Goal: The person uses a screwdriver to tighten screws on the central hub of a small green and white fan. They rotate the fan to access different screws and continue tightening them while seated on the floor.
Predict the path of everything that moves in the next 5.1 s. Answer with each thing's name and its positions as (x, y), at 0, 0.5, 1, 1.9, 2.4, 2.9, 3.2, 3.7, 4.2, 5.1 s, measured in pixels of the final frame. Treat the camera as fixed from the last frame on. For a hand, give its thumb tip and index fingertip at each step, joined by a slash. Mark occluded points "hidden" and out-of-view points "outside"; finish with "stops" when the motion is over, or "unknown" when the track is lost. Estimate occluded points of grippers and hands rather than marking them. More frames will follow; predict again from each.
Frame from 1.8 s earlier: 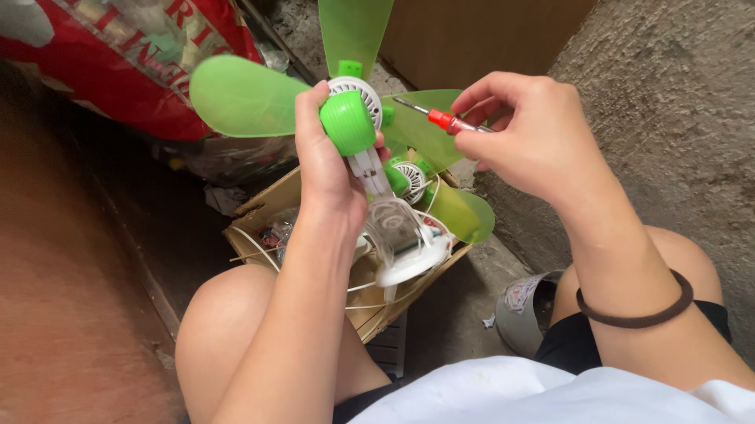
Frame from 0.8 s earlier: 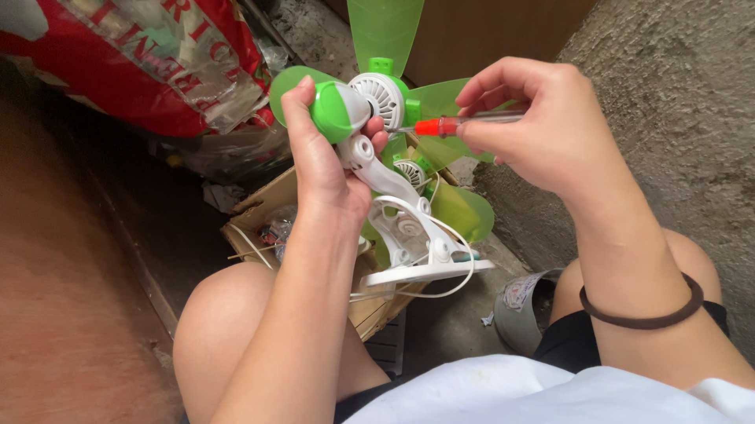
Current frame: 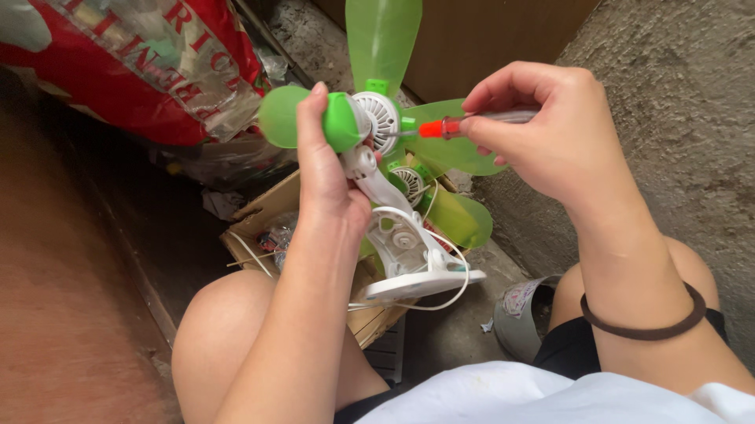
green and white clip fan: (356, 124) (371, 130) (382, 134) (384, 154) (381, 155) (353, 134) (344, 123) (358, 127) (364, 110) (362, 125)
clear screwdriver with red collar: (453, 127) (446, 123) (436, 130) (430, 143) (422, 143) (415, 113) (429, 92) (428, 96) (423, 100) (422, 125)
left hand: (316, 85)/(350, 104) (360, 93)/(376, 107) (384, 101)/(395, 114) (395, 143)/(394, 143) (390, 139)/(389, 136) (334, 95)/(347, 102) (330, 77)/(336, 90) (356, 81)/(356, 93) (404, 103)/(402, 97) (382, 101)/(397, 109)
right hand: (468, 122)/(471, 108) (459, 122)/(461, 108) (444, 131)/(447, 120) (434, 141)/(448, 149) (433, 156)/(426, 146) (426, 129)/(439, 87) (447, 102)/(467, 54) (447, 100)/(469, 53) (435, 110)/(451, 79) (428, 129)/(452, 117)

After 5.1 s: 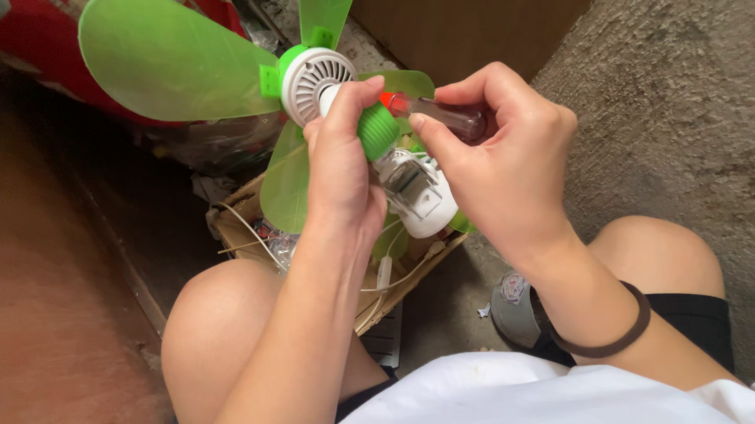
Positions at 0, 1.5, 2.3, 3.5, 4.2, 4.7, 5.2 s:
green and white clip fan: (349, 111) (326, 141) (336, 144) stops
clear screwdriver with red collar: (413, 110) (384, 126) (390, 130) (391, 120) (383, 114) (395, 106) (395, 103)
left hand: (370, 84)/(387, 92) (260, 85)/(322, 96) (265, 94)/(326, 95) (269, 91)/(323, 91) (261, 96)/(319, 99) (262, 93)/(319, 103) (271, 99)/(328, 108)
right hand: (420, 113)/(445, 100) (401, 140)/(421, 119) (398, 124)/(411, 151) (424, 142)/(401, 142) (396, 119)/(421, 115) (423, 78)/(441, 72) (402, 127)/(419, 58)

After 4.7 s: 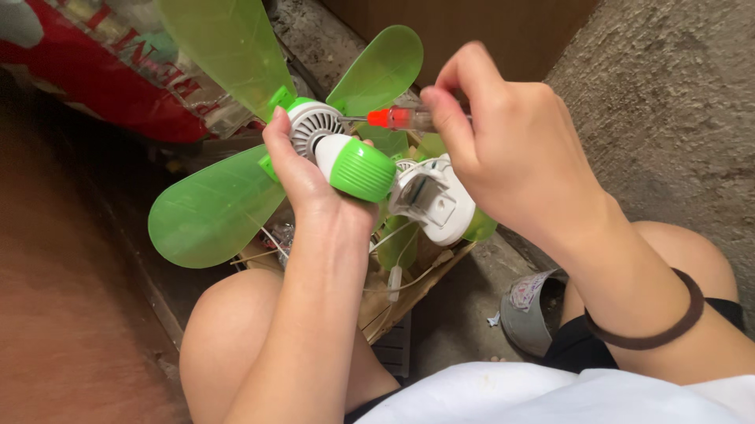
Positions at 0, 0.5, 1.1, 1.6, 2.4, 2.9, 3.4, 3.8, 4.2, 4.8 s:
green and white clip fan: (340, 157) (343, 156) (342, 155) (338, 149) (349, 155) (352, 157) (363, 160) stops
clear screwdriver with red collar: (401, 118) (401, 116) (401, 118) (418, 106) (404, 134) (401, 137) (409, 145) (408, 144) (413, 141) (406, 139)
left hand: (273, 108)/(327, 116) (281, 114)/(336, 120) (282, 115)/(338, 120) (274, 126)/(340, 115) (278, 110)/(335, 110) (283, 109)/(340, 111) (296, 114)/(343, 112) (299, 111)/(345, 113) (302, 110)/(351, 108) (297, 106)/(345, 106)
right hand: (426, 91)/(444, 85) (408, 138)/(423, 75) (410, 126)/(424, 115) (431, 113)/(454, 93) (405, 133)/(429, 128) (405, 128)/(425, 136) (406, 123)/(422, 139) (402, 146)/(416, 141) (406, 149)/(414, 123) (409, 150)/(414, 139)

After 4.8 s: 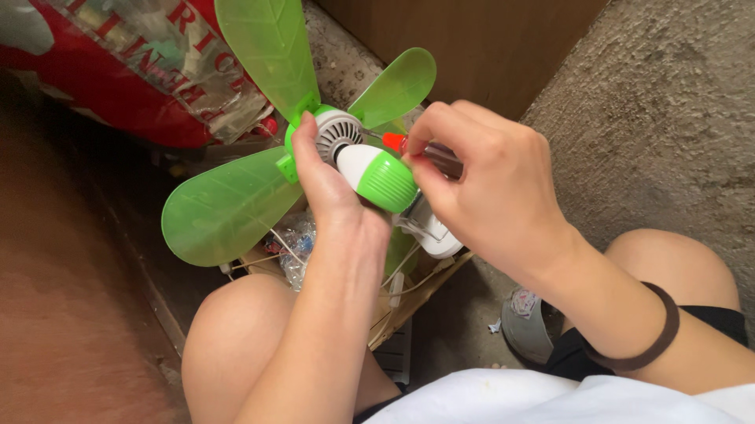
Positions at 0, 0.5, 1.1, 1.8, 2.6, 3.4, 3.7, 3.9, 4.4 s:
clear screwdriver with red collar: (410, 147) (409, 148) (412, 148) (412, 149) (407, 145) (411, 140) (421, 136) (424, 134) (422, 144)
left hand: (302, 114)/(349, 114) (297, 116)/(347, 114) (294, 117)/(341, 117) (295, 120)/(343, 118) (293, 129)/(344, 124) (291, 130)/(344, 122) (310, 137)/(365, 133) (318, 141)/(370, 139) (317, 138)/(378, 133)
right hand: (413, 158)/(418, 147) (418, 146)/(439, 126) (416, 161)/(425, 120) (416, 163)/(421, 132) (411, 156)/(437, 115) (423, 121)/(455, 91) (435, 118)/(470, 100) (443, 122)/(483, 103) (419, 144)/(453, 144)

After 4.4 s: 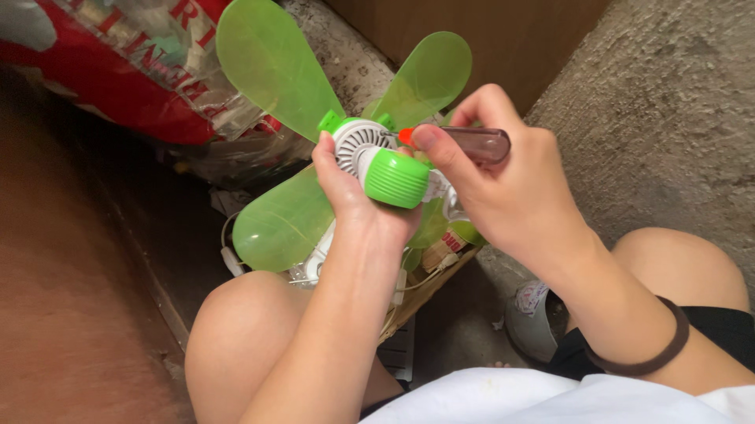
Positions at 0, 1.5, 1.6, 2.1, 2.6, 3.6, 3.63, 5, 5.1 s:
green and white clip fan: (377, 167) (373, 162) (373, 161) (375, 164) (372, 160) (346, 149) (345, 148) (362, 164) (363, 165)
clear screwdriver with red collar: (425, 139) (430, 130) (428, 130) (422, 135) (422, 137) (418, 111) (417, 109) (417, 146) (416, 144)
left hand: (319, 134)/(380, 128) (318, 140)/(382, 126) (318, 139)/(383, 127) (321, 141)/(384, 126) (314, 134)/(371, 129) (258, 103)/(329, 103) (256, 104)/(329, 103) (295, 131)/(347, 119) (298, 130)/(349, 121)
right hand: (421, 138)/(456, 138) (440, 135)/(455, 112) (438, 137)/(454, 112) (414, 137)/(446, 129) (427, 150)/(435, 135) (442, 134)/(459, 115) (443, 131)/(463, 108) (431, 122)/(447, 118) (427, 130)/(450, 123)

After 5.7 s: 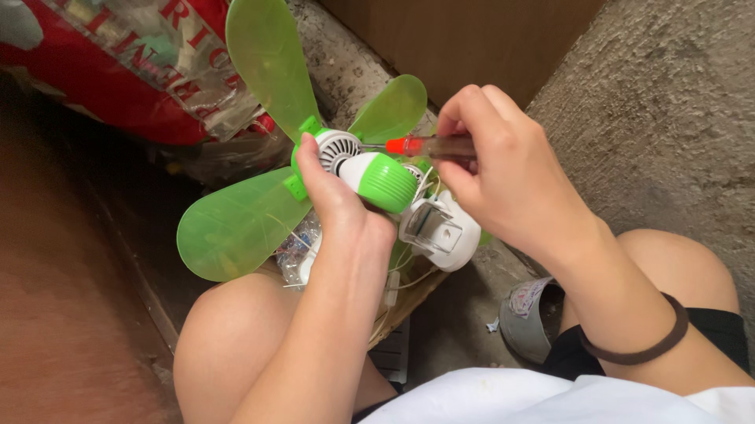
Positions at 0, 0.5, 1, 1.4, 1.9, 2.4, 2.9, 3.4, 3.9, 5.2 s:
left hand: (301, 135)/(351, 130) (297, 136)/(351, 124) (298, 135)/(350, 127) (298, 134)/(351, 124) (299, 136)/(351, 128) (308, 129)/(358, 126) (301, 135)/(353, 125) (306, 135)/(352, 126) (299, 136)/(348, 126) (313, 129)/(368, 128)
right hand: (442, 158)/(450, 125) (423, 164)/(445, 142) (422, 159)/(448, 153) (423, 156)/(452, 178) (427, 170)/(445, 143) (421, 171)/(445, 139) (431, 140)/(444, 146) (427, 147)/(454, 145) (429, 157)/(431, 123) (434, 134)/(475, 125)

